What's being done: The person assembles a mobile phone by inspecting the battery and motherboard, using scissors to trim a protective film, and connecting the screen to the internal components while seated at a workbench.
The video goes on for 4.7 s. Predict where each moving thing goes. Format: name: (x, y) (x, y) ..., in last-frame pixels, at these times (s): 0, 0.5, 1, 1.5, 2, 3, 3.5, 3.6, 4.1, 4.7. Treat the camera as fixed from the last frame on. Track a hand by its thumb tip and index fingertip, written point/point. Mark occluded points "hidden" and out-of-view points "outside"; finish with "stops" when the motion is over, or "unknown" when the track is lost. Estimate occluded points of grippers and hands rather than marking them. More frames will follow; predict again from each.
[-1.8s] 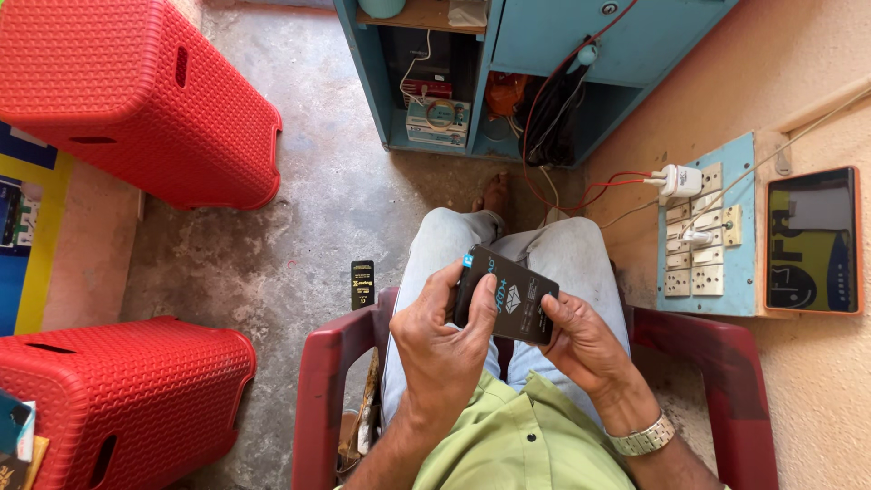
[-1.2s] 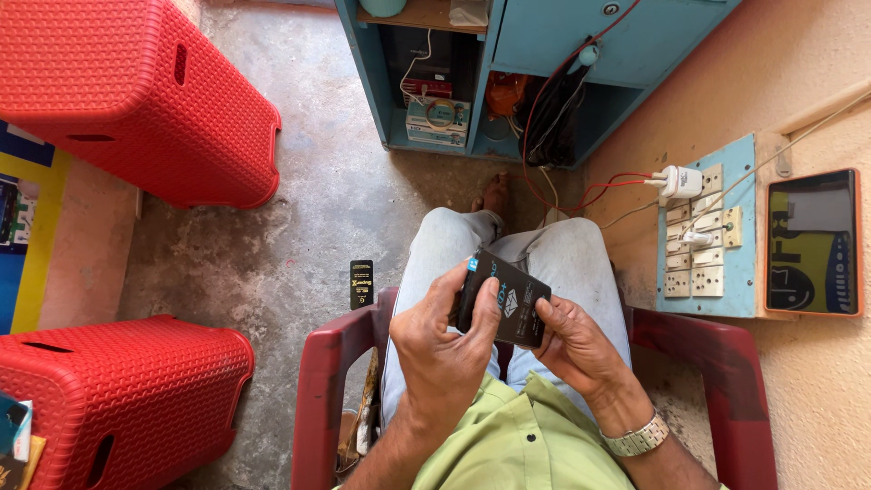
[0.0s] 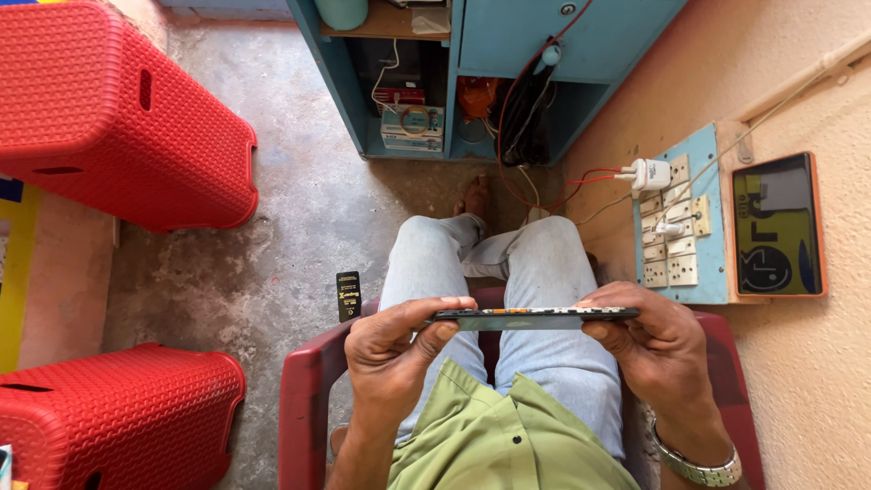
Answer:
smartphone with back cover removed: (531, 318) (528, 329) (535, 341) (528, 348) (527, 350) (523, 341) (530, 334) (528, 323) (495, 318) (497, 317)
left hand: (454, 328)/(452, 304) (459, 337)/(459, 313) (481, 361)/(476, 316) (492, 350)/(490, 327) (488, 358)/(487, 334) (498, 329)/(503, 312) (507, 347)/(509, 314) (501, 326)/(508, 303) (485, 353)/(501, 331) (440, 317)/(435, 282)
right hand: (587, 333)/(590, 312) (588, 336)/(587, 319) (582, 336)/(588, 316) (575, 342)/(582, 323) (573, 348)/(581, 328) (578, 336)/(569, 326) (579, 342)/(579, 324) (586, 355)/(588, 306) (549, 324)/(539, 291) (547, 327)/(542, 281)

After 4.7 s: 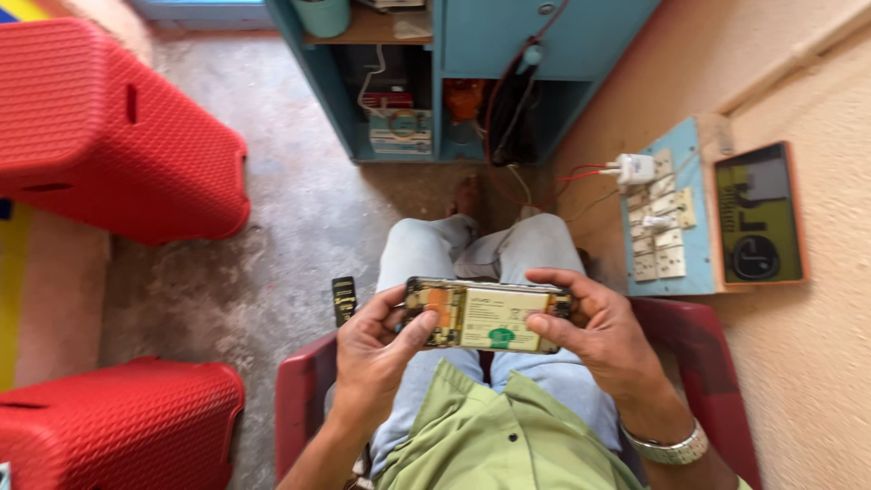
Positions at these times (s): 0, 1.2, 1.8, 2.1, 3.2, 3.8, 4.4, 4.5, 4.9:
smartphone with back cover removed: (486, 316) (480, 323) (481, 285) (464, 278) (462, 284) (459, 284) (458, 281) stops
left hand: (429, 318)/(423, 284) (447, 303)/(445, 303) (480, 315)/(484, 299) (468, 306)/(469, 293) (477, 316)/(474, 305) (471, 314)/(468, 305) (467, 312)/(464, 301) (462, 307)/(461, 295) (455, 295)/(456, 283)
right hand: (534, 324)/(529, 278) (527, 329)/(523, 285) (531, 306)/(532, 273) (550, 300)/(529, 289) (543, 305)/(529, 302) (537, 308)/(523, 305) (534, 309)/(522, 307) (534, 308)/(520, 306) (537, 317)/(511, 310)

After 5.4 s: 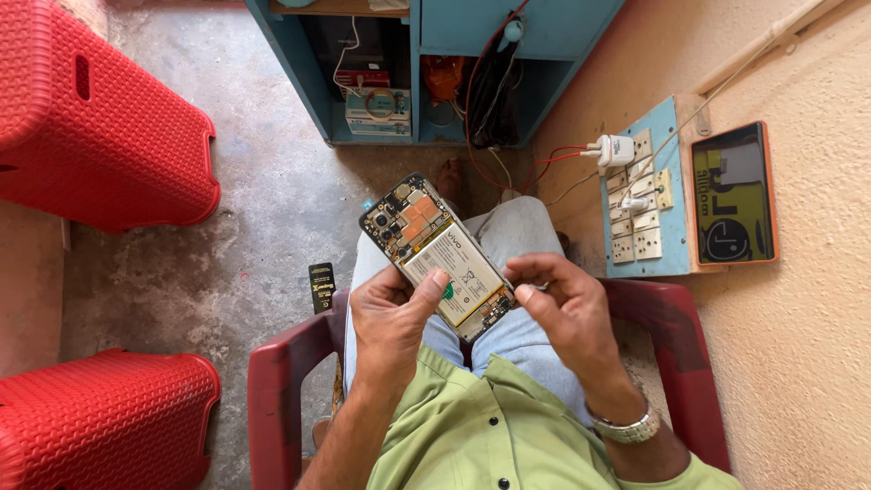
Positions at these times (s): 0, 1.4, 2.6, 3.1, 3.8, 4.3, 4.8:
smartphone with back cover removed: (438, 257) (442, 256) (453, 265) (453, 265) (454, 266) (454, 265) (447, 262)
left hand: (441, 277)/(443, 263) (443, 270)/(446, 258) (455, 277)/(455, 275) (454, 275)/(455, 275) (455, 273)/(454, 277) (455, 273)/(454, 276) (446, 273)/(450, 265)
right hand: (521, 294)/(511, 268) (510, 313)/(499, 296) (501, 332)/(495, 316) (501, 332)/(497, 315) (501, 328)/(499, 315) (498, 324)/(501, 319) (501, 316)/(494, 279)

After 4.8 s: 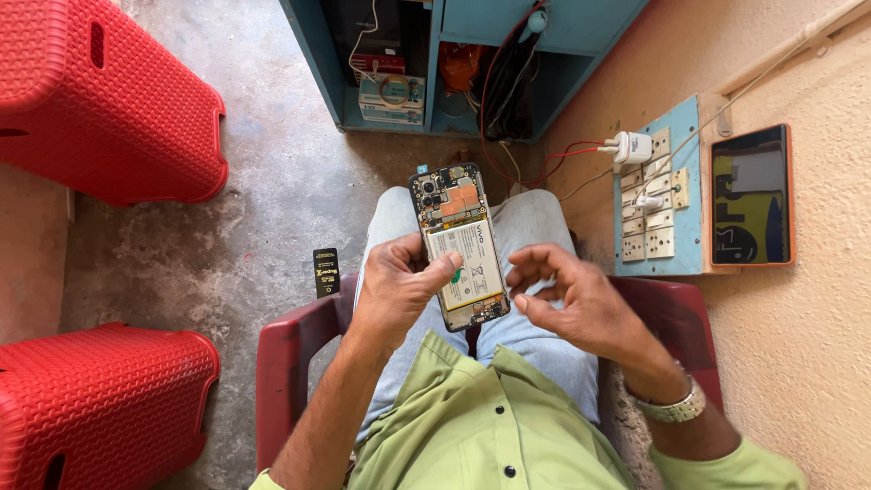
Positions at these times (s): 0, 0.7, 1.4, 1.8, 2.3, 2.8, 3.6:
smartphone with back cover removed: (459, 246) (460, 245) (455, 244) (460, 245) (455, 248) (455, 253) (434, 179)
left hand: (458, 257)/(462, 250) (457, 255)/(463, 247) (454, 261)/(458, 255) (459, 264)/(460, 263) (455, 267)/(459, 256) (454, 271)/(458, 260) (428, 186)/(434, 178)
right hand: (511, 303)/(506, 266) (506, 299)/(496, 279) (515, 301)/(495, 284) (512, 296)/(496, 288) (514, 299)/(496, 290) (516, 299)/(496, 291) (456, 184)/(442, 186)

